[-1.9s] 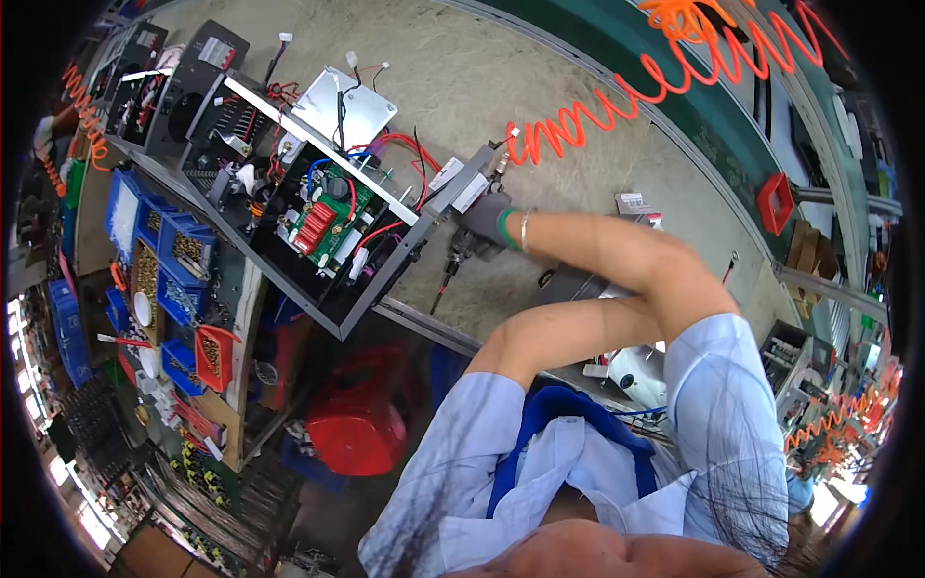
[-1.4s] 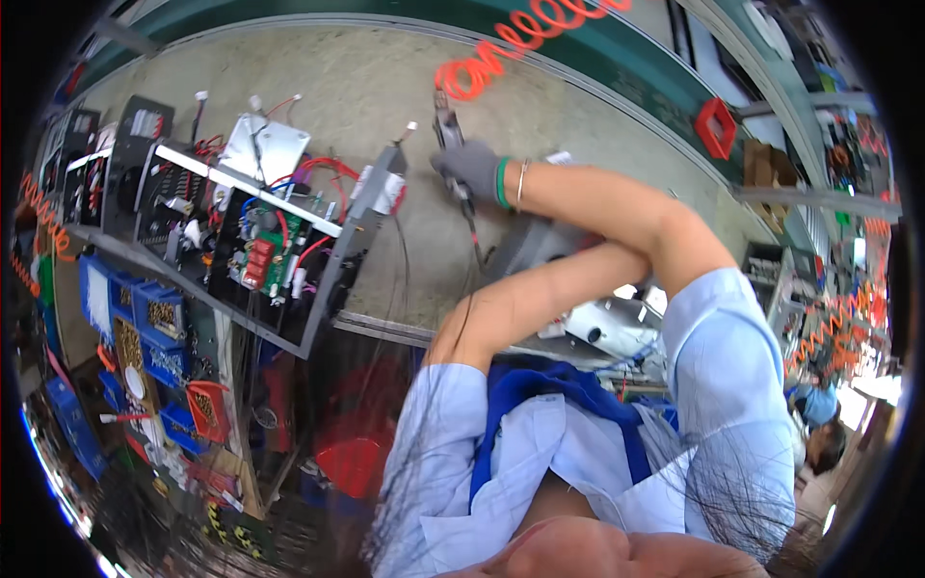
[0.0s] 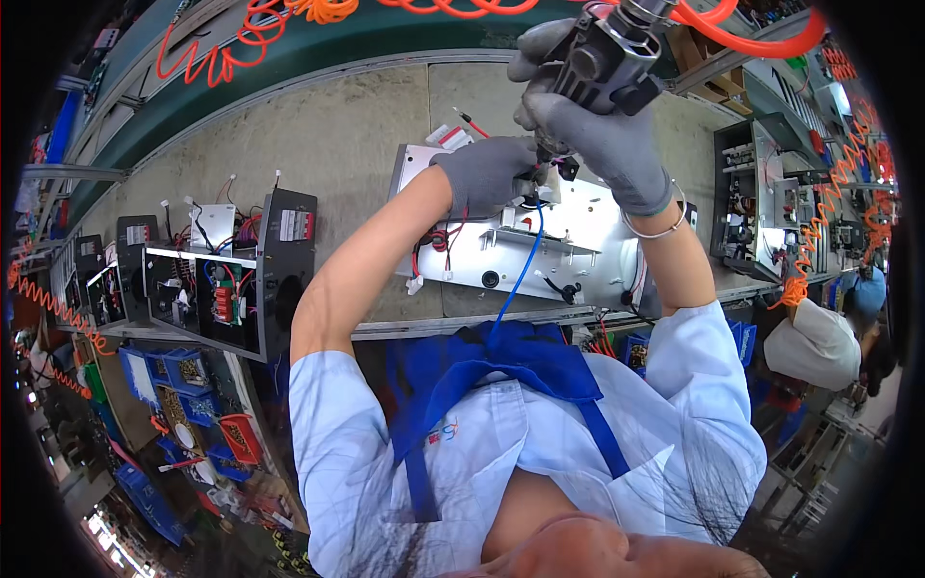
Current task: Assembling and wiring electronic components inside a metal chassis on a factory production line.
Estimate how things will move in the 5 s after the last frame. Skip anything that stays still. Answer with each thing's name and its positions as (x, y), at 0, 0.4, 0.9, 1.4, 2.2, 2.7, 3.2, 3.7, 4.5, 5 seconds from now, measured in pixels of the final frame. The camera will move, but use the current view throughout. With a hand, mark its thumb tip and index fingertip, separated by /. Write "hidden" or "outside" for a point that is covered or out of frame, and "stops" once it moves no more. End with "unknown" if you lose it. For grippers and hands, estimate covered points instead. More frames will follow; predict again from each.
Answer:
pneumatic screwdriver with orange coiled hose: (585, 79) (540, 61) (573, 81) (559, 82) (594, 108) (596, 116) (553, 158) (560, 137) (547, 145) (570, 133)
left hand: (523, 188)/(532, 181) (526, 189)/(532, 180) (520, 188)/(530, 182) (497, 191)/(528, 180) (536, 224)/(537, 189) (541, 215)/(534, 192) (544, 201)/(550, 174) (527, 144)/(538, 131) (521, 131)/(528, 116) (554, 169)/(553, 144)
right hand: (543, 95)/(533, 40) (507, 59)/(512, 25) (522, 96)/(524, 46) (499, 105)/(502, 52) (536, 142)/(538, 83) (538, 147)/(545, 58) (524, 201)/(510, 123) (525, 184)/(515, 98) (529, 193)/(515, 111) (552, 175)/(545, 104)

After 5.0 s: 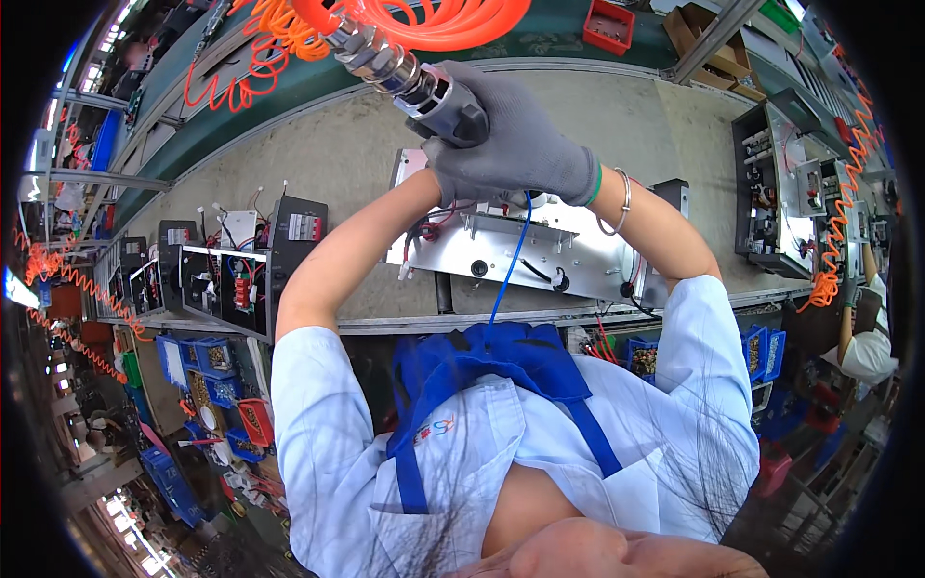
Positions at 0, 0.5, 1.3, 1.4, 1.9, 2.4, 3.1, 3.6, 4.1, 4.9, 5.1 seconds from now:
pneumatic screwdriver with orange coiled hose: (448, 110) (459, 106) (795, 213) (799, 229) (768, 238) (728, 221) (706, 152) (677, 104) (623, 135) stops
white cylindrical capacitor: hidden hidden (514, 163) (518, 179) (516, 185) (508, 185) (503, 181) stops
left hand: (512, 159)/(518, 137) (531, 184)/(533, 151) (519, 166)/(534, 146) (516, 178)/(528, 166) (505, 210)/(539, 154) (497, 208)/(528, 159) (498, 184)/(508, 154) (504, 180)/(512, 152) (501, 173)/(507, 148) (472, 170)/(477, 144) (466, 154)/(469, 138)
right hand: (439, 150)/(417, 91) (443, 151)/(426, 85) (792, 202)/(781, 132) (786, 228)/(781, 165) (748, 242)/(743, 177) (705, 236)/(699, 162) (688, 169)/(670, 124) (681, 99)/(638, 46) (630, 105)/(595, 78) stops

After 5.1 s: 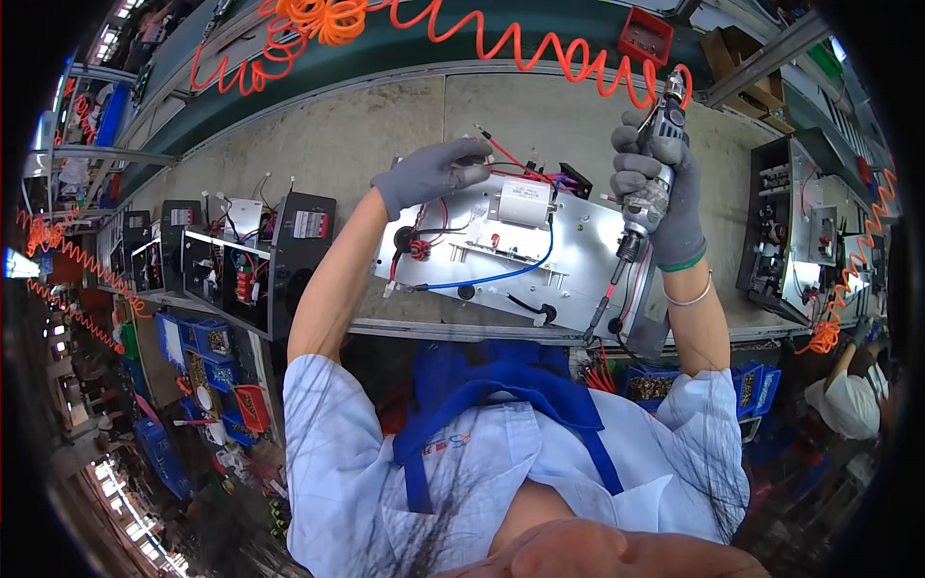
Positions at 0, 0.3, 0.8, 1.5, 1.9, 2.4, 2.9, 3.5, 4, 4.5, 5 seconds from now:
pneumatic screwdriver with orange coiled hose: (652, 181) (653, 180) (647, 187) (614, 297) (331, 391) hidden hidden (290, 386) (545, 495) (705, 412) (754, 335)
left hand: (484, 174)/(488, 153) (426, 157)/(429, 139) (315, 336)/(324, 322) (268, 398)/(267, 403) (246, 425)/(246, 429) (210, 369)/(208, 376) (208, 365)/(209, 366) (235, 331)/(245, 318) (403, 318)/(438, 318) (502, 251)/(535, 259) (527, 164)/(537, 178)
right hand: (663, 147)/(630, 115) (662, 146)/(628, 115) (659, 139)/(635, 120) (644, 264)/(608, 192) (304, 397)/(266, 322) (223, 367)/(207, 311) (219, 322)/(212, 276) (276, 393)/(254, 337) (562, 506)/(610, 544) (718, 439)/(803, 431) (760, 324)/(778, 278)

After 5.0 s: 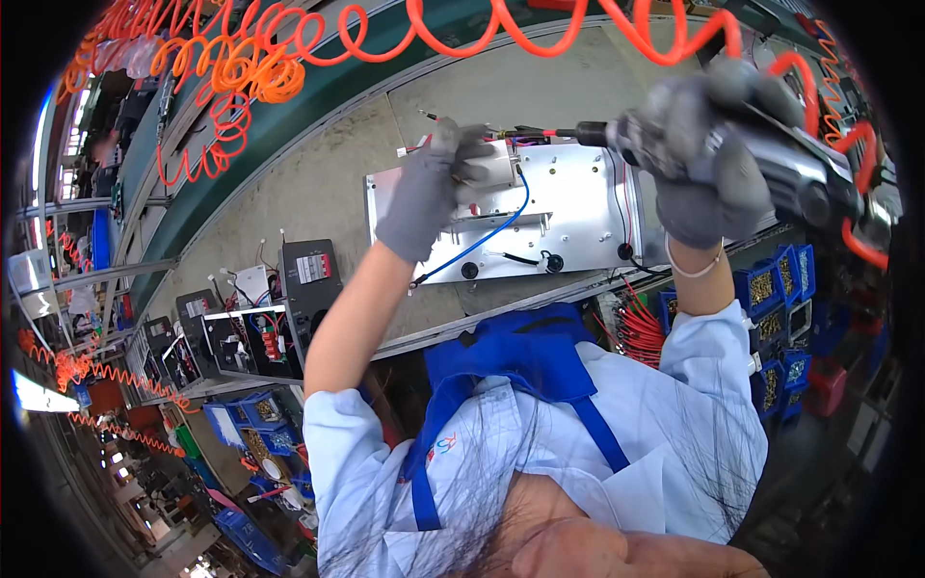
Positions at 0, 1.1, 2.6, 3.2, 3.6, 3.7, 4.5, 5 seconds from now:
pneumatic screwdriver with orange coiled hose: (723, 152) (571, 108) (562, 90) (560, 104) (539, 126) (532, 127) (547, 113) (518, 116)
left hand: (464, 124)/(487, 137) (477, 207)/(483, 157) (484, 205)/(483, 157) (479, 205)/(481, 159) (485, 203)/(485, 157) (485, 202)/(484, 155) (398, 185)/(407, 170) (413, 176)/(427, 165)
right hand: (725, 141)/(706, 79) (528, 119)/(528, 68) (514, 105)/(509, 63) (515, 121)/(514, 75) (498, 146)/(492, 104) (486, 144)/(483, 105) (522, 118)/(511, 68) (578, 91)/outside

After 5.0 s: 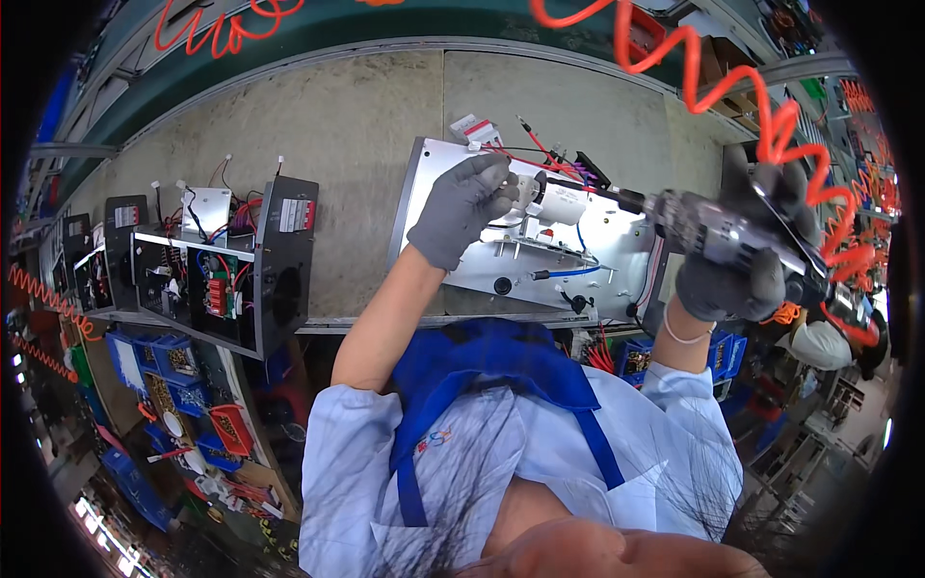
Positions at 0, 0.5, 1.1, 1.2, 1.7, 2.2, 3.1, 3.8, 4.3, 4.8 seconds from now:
pneumatic screwdriver with orange coiled hose: (715, 234) (689, 209) (683, 196) (681, 191) (635, 159) (602, 140) (649, 100) (602, 151) hidden hidden
white circuit breaker with wiring harness: (476, 133) (476, 133) (476, 133) (476, 133) (476, 133) (476, 133) (476, 133) (476, 133) (481, 125) (566, 62)
left hand: (495, 169)/(503, 162) (485, 172)/(493, 159) (485, 169)/(500, 167) (487, 168)/(501, 165) (513, 217)/(516, 209) (436, 201)/(470, 206) (514, 152)/(513, 127) (514, 172)/(498, 150) (525, 171)/(525, 157) (523, 88)/(523, 83)
right hand: (773, 265)/(809, 200) (717, 230)/(756, 163) (708, 199)/(737, 136) (708, 194)/(733, 130) (605, 142)/(628, 99) (559, 126)/(572, 86) (628, 83)/(631, 71) (571, 128)/(574, 123) (516, 146)/(524, 153) (613, 103)/(597, 107)

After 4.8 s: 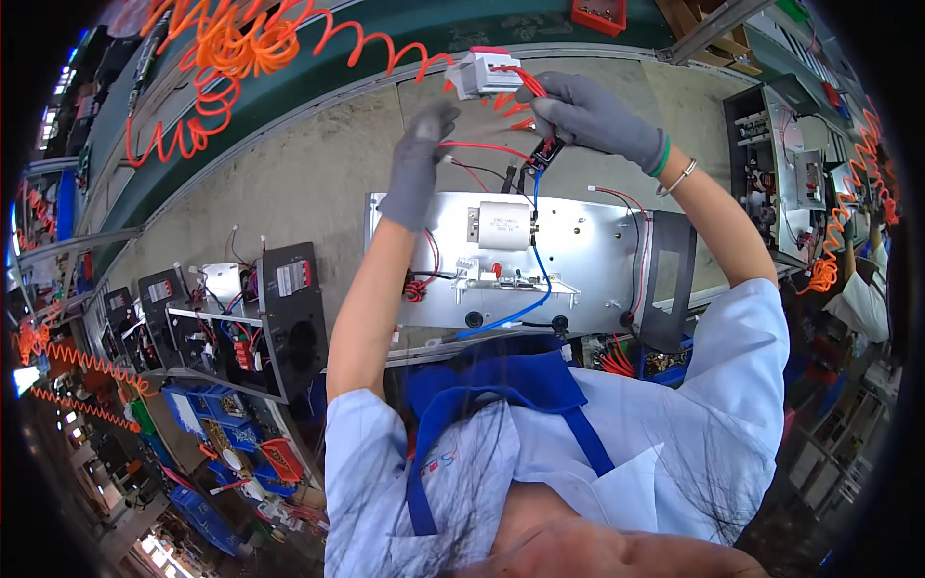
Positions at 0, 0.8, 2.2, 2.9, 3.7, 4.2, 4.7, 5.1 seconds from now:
white circuit breaker with wiring harness: (486, 74) (507, 111) hidden hidden (555, 157) stops
long thin red wire: (434, 253) (434, 253) (321, 232) hidden hidden hidden (392, 234) (396, 234)
left hand: (444, 120)/(456, 107) (463, 183)/(460, 171) (227, 300)/(229, 265) (466, 214)/(473, 202) (460, 215)/(463, 213) (484, 223)/(485, 209) (498, 220)/(499, 204) (501, 220)/(504, 203)
right hand: (541, 105)/(531, 112) (546, 106)/(553, 110) (505, 177)/(495, 164) (510, 197)/(505, 195) (667, 353)/(671, 350) (673, 345)/(676, 344) (739, 329)/(746, 308) (519, 218)/(514, 200)

